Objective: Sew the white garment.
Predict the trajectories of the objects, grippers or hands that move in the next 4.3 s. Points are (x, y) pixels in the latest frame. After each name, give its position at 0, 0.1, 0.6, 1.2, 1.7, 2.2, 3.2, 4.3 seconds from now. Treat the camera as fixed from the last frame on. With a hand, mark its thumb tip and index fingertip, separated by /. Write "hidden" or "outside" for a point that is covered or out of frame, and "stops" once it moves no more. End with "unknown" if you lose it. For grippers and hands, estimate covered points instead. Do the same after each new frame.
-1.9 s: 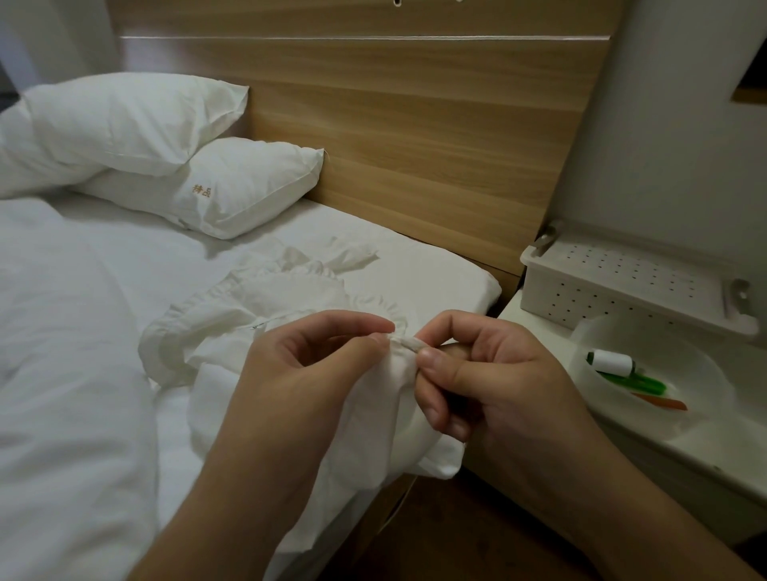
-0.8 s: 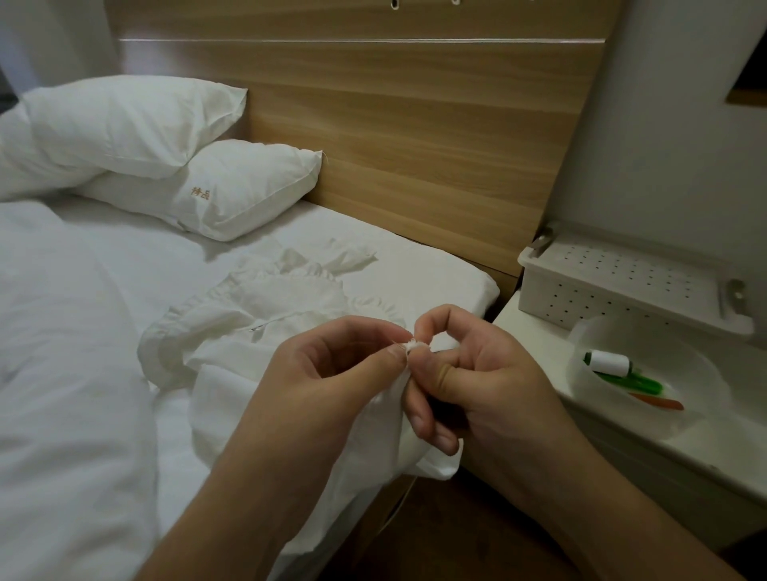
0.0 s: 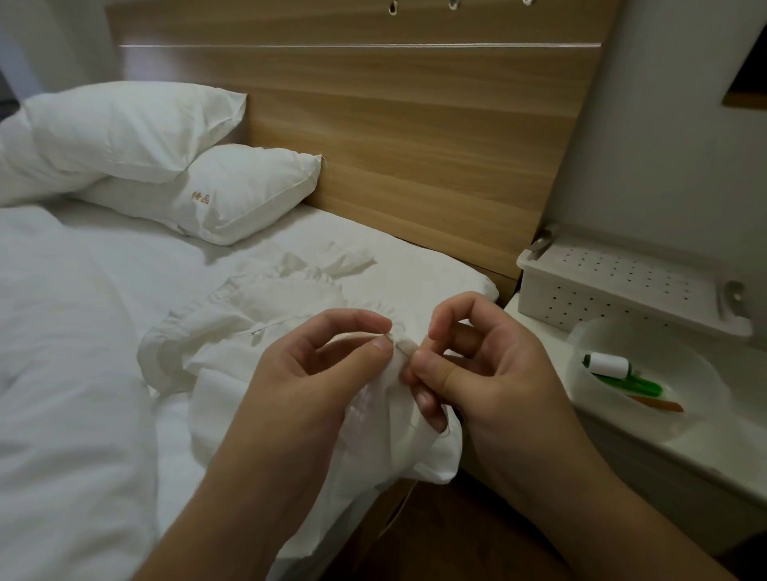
white ruffled garment: (369, 413) (374, 419) (383, 432) (376, 421) (364, 405) (368, 412) (357, 408) (371, 413)
sewing needle with thread: (397, 345) (370, 314) (410, 336) (526, 262) (461, 335) (400, 337) (460, 302) (400, 348)
left hand: (394, 353)/(393, 338) (404, 356)/(405, 346) (406, 368)/(410, 355) (375, 356)/(402, 345) (352, 334)/(373, 327) (380, 344)/(391, 326) (377, 342)/(372, 319) (387, 351)/(382, 326)
right hand: (414, 358)/(430, 346) (414, 358)/(433, 347) (410, 349)/(404, 344) (517, 279)/(501, 284) (450, 340)/(453, 370) (408, 343)/(397, 336) (456, 323)/(439, 328) (411, 359)/(410, 364)

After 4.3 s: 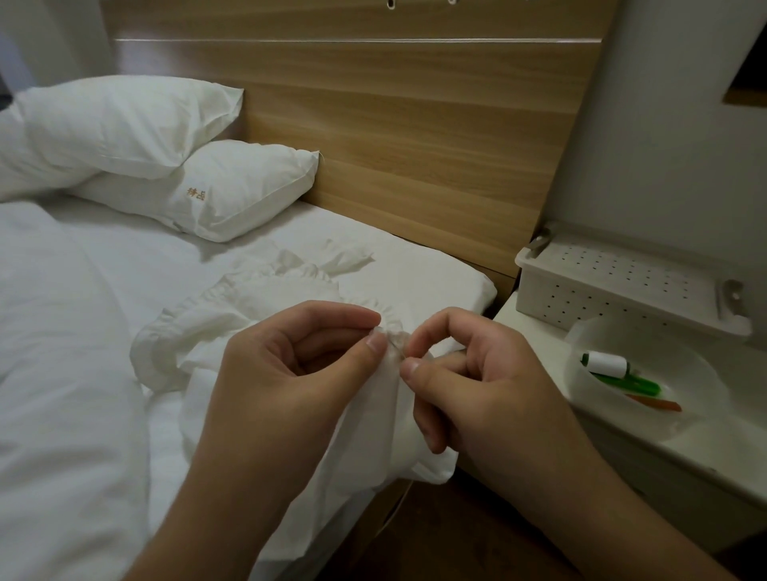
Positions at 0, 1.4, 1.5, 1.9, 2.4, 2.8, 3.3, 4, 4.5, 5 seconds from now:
white ruffled garment: (366, 413) (354, 404) (352, 403) (352, 404) (359, 409) (360, 411) (363, 411) (373, 415) (377, 421) (369, 421)
sewing needle with thread: (395, 347) (438, 343) (447, 344) (479, 316) (398, 348) (389, 348) (391, 348) (394, 347) (392, 326) (383, 322)
left hand: (382, 350)/(378, 324) (356, 331)/(354, 311) (353, 330)/(350, 311) (350, 329)/(351, 312) (362, 338)/(364, 317) (368, 339)/(369, 319) (370, 342)/(371, 320) (378, 352)/(381, 337) (395, 350)/(392, 341) (390, 339)/(402, 352)
right hand: (407, 359)/(405, 363) (451, 333)/(446, 336) (453, 332)/(448, 331) (482, 320)/(471, 331) (410, 353)/(410, 368) (405, 358)/(404, 377) (405, 359)/(402, 374) (405, 349)/(399, 361) (407, 340)/(402, 349) (400, 328)/(391, 329)

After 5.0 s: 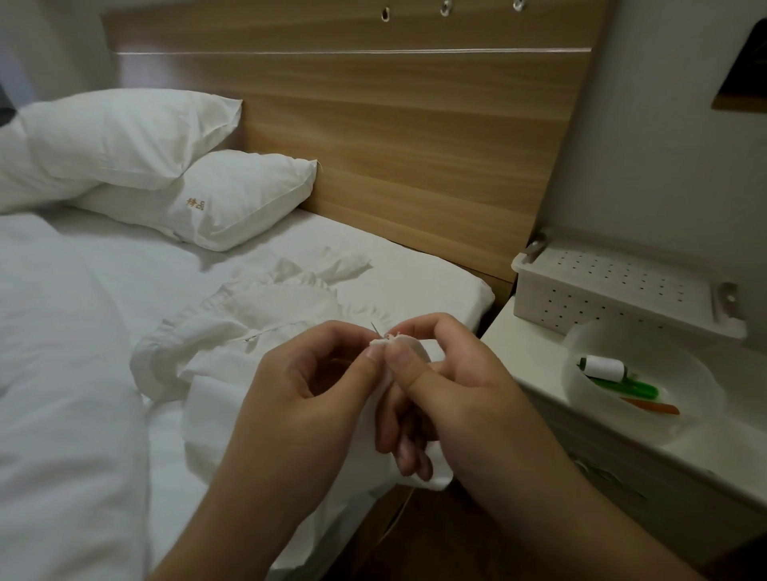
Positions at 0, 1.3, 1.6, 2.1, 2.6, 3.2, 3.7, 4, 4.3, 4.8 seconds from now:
white ruffled garment: (363, 429) (397, 450) (395, 450) (386, 438) (375, 428) (377, 431) (378, 430) (375, 426) (373, 426) (367, 426)
sewing needle with thread: (376, 331) (426, 361) (436, 346) (438, 350) (443, 368) (429, 360) (439, 326) (445, 310) (444, 307) (439, 322)
left hand: (383, 348)/(395, 360) (412, 383)/(423, 391) (406, 385)/(420, 390) (399, 379)/(413, 381) (384, 366)/(396, 365) (390, 372)/(402, 373) (389, 371)/(398, 373) (386, 367)/(397, 374) (385, 364)/(393, 370) (377, 364)/(387, 369)
right hand: (393, 337)/(384, 337) (427, 336)/(421, 347) (459, 308)/(442, 315) (455, 319)/(445, 323) (455, 367)/(452, 368) (447, 364)/(444, 362) (463, 339)/(460, 341) (449, 335)/(450, 334) (438, 346)/(437, 348) (423, 373)/(427, 370)

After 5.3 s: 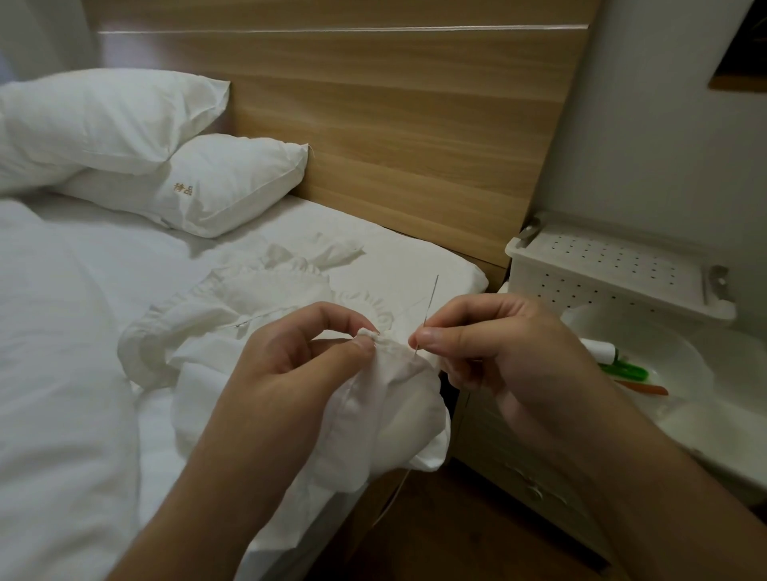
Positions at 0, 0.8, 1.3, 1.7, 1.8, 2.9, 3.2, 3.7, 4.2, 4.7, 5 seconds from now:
white ruffled garment: (357, 407) (358, 409) (360, 409) (359, 407) (358, 407) (363, 410) (362, 406) (342, 406) (341, 401) (353, 399) (354, 399)
sewing needle with thread: (429, 305) (428, 312) (431, 310) (431, 310) (430, 311) (412, 320) (411, 351) (410, 350) (447, 292) (486, 274) (457, 297)
left hand: (364, 342)/(376, 345) (370, 343)/(381, 346) (372, 340)/(384, 344) (371, 333)/(375, 346) (361, 335)/(373, 345) (350, 328)/(392, 304) (345, 323)/(380, 302) (317, 313)/(334, 282) (316, 314)/(335, 296) (336, 324)/(357, 314) (336, 326)/(357, 314)
right hand: (416, 346)/(415, 350) (413, 357)/(417, 361) (421, 352)/(417, 358) (419, 352)/(418, 358) (418, 353)/(419, 360) (419, 355)/(419, 368) (421, 366)/(413, 359) (443, 363)/(428, 368) (484, 309)/(475, 308) (483, 249)/(477, 262) (453, 281)/(445, 301)

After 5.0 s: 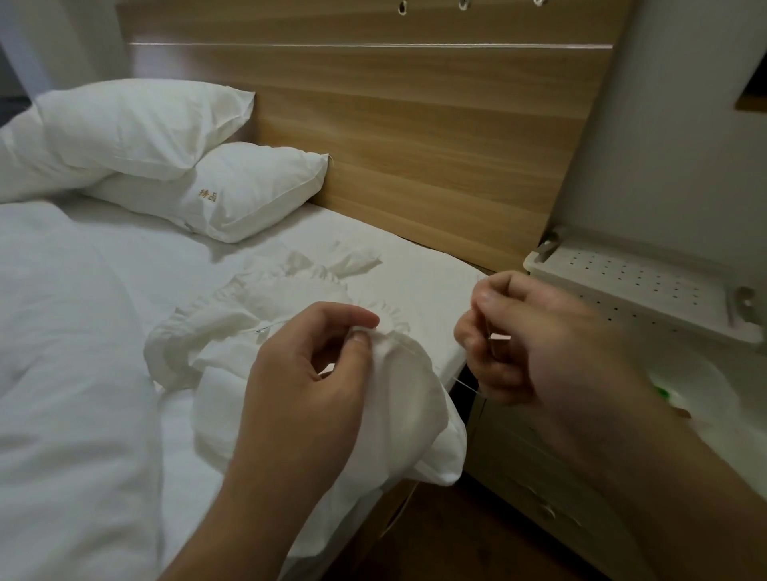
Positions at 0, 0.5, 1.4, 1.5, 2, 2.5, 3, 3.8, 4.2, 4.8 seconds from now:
white ruffled garment: (378, 410) (381, 412) (410, 437) (410, 438) (407, 441) (396, 438) (389, 427) (375, 416) stops
sewing needle with thread: (484, 312) (439, 346) (487, 289) (487, 289) (463, 301) (454, 280) (449, 299) (432, 313) (424, 327) (419, 349)
left hand: (361, 336)/(384, 326) (369, 340)/(388, 331) (408, 366)/(428, 360) (412, 365)/(429, 363) (414, 365)/(416, 370) (423, 379)/(424, 376) (430, 360)/(413, 365) (392, 344)/(393, 350) (395, 346)/(397, 348) (390, 351)/(399, 343)
right hand: (478, 296)/(470, 316) (414, 364)/(423, 372) (454, 318)/(444, 325) (451, 317)/(444, 324) (459, 344)/(446, 351) (445, 308)/(447, 311) (459, 304)/(452, 335) (438, 316)/(431, 354) (434, 337)/(419, 346) (437, 351)/(417, 355)

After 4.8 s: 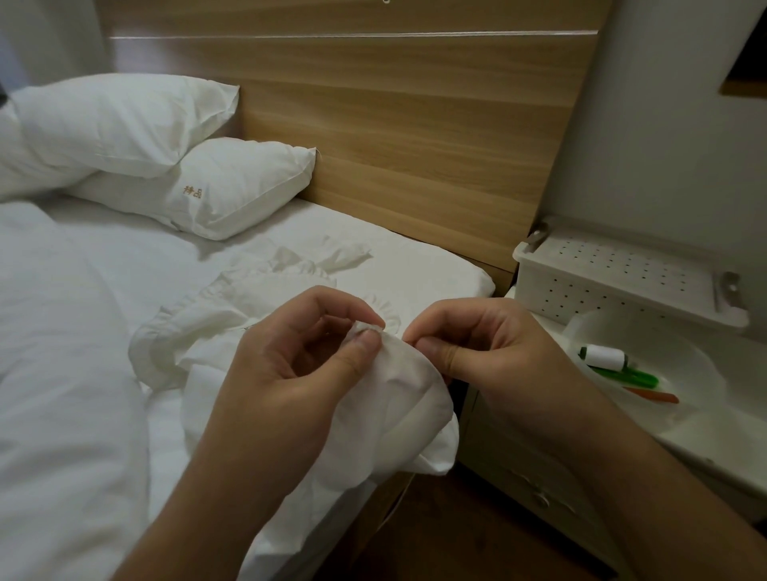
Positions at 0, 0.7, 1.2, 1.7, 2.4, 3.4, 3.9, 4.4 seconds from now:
white ruffled garment: (360, 410) (361, 411) (367, 414) (371, 420) (370, 415) (366, 407) (366, 403) (377, 410)
sewing needle with thread: (405, 341) (407, 344) hidden hidden hidden (381, 313) hidden hidden
left hand: (374, 343)/(383, 336) (373, 343)/(385, 334) (387, 341)/(393, 336) (392, 344)/(390, 322) (393, 346)/(405, 341) (385, 340)/(392, 347) (377, 329)/(384, 346) (392, 350)/(401, 362)
right hand: (423, 343)/(404, 347) (425, 342)/(405, 349) (423, 343)/(405, 351) (414, 346)/(401, 353) (411, 337)/(404, 335) (400, 349)/(394, 352) (417, 377)/(400, 375) (444, 335)/(435, 331)

